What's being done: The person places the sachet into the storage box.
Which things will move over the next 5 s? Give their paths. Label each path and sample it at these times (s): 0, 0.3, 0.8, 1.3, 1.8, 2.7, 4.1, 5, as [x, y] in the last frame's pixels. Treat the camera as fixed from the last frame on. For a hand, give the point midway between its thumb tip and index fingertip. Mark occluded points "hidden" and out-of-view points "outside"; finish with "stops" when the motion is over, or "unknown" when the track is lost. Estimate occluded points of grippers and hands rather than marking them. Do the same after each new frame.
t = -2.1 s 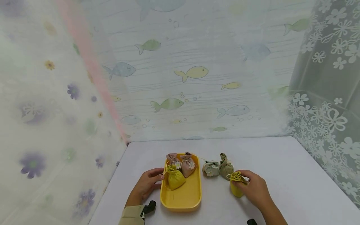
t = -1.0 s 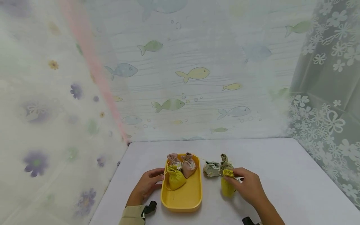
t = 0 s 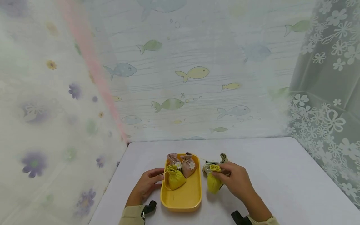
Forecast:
yellow drawstring sachet: [214, 180] [211, 179] [208, 177] [203, 175] [196, 173] [184, 175] [190, 180] [191, 180]
right hand: [211, 171] [207, 170] [205, 165] [200, 163] [192, 164] [182, 165] [185, 169] [199, 163]

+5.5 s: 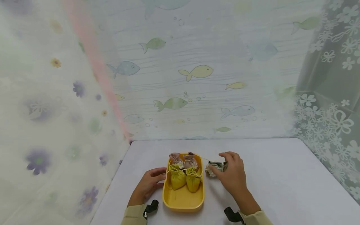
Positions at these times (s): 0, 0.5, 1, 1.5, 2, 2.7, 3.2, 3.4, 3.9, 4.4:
pale gray-green sachet: [213, 169] [213, 169] [213, 169] [212, 170] [214, 172] [212, 169] [209, 167] [206, 168] [201, 170] [191, 176]
right hand: [213, 161] [213, 165] [213, 164] [213, 163] [213, 163] [211, 159] [209, 156] [207, 156] [201, 158] [191, 165]

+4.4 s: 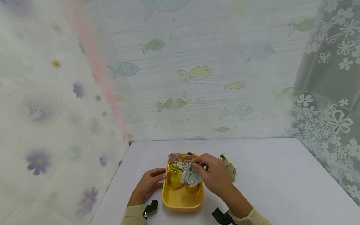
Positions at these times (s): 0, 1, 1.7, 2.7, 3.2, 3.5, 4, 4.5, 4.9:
pale gray-green sachet: [190, 175] [177, 187] [175, 192] stops
olive khaki sachet: [229, 168] [229, 168] [229, 168] [229, 168] [229, 168] [226, 166] [225, 169] [224, 173] [222, 174]
right hand: [190, 164] [173, 176] [171, 182] [202, 164] [218, 160] [222, 161] stops

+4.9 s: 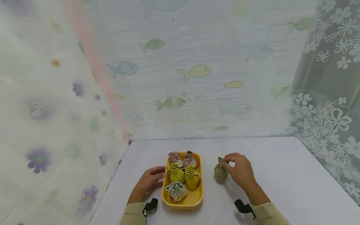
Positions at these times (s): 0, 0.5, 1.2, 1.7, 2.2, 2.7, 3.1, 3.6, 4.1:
olive khaki sachet: [220, 171] [217, 172] [214, 175] [207, 180] [198, 185] [191, 190] [189, 193] [191, 194] [191, 196]
right hand: [220, 161] [217, 163] [213, 165] [205, 168] [196, 173] [191, 178] [188, 180] [190, 183] [190, 186]

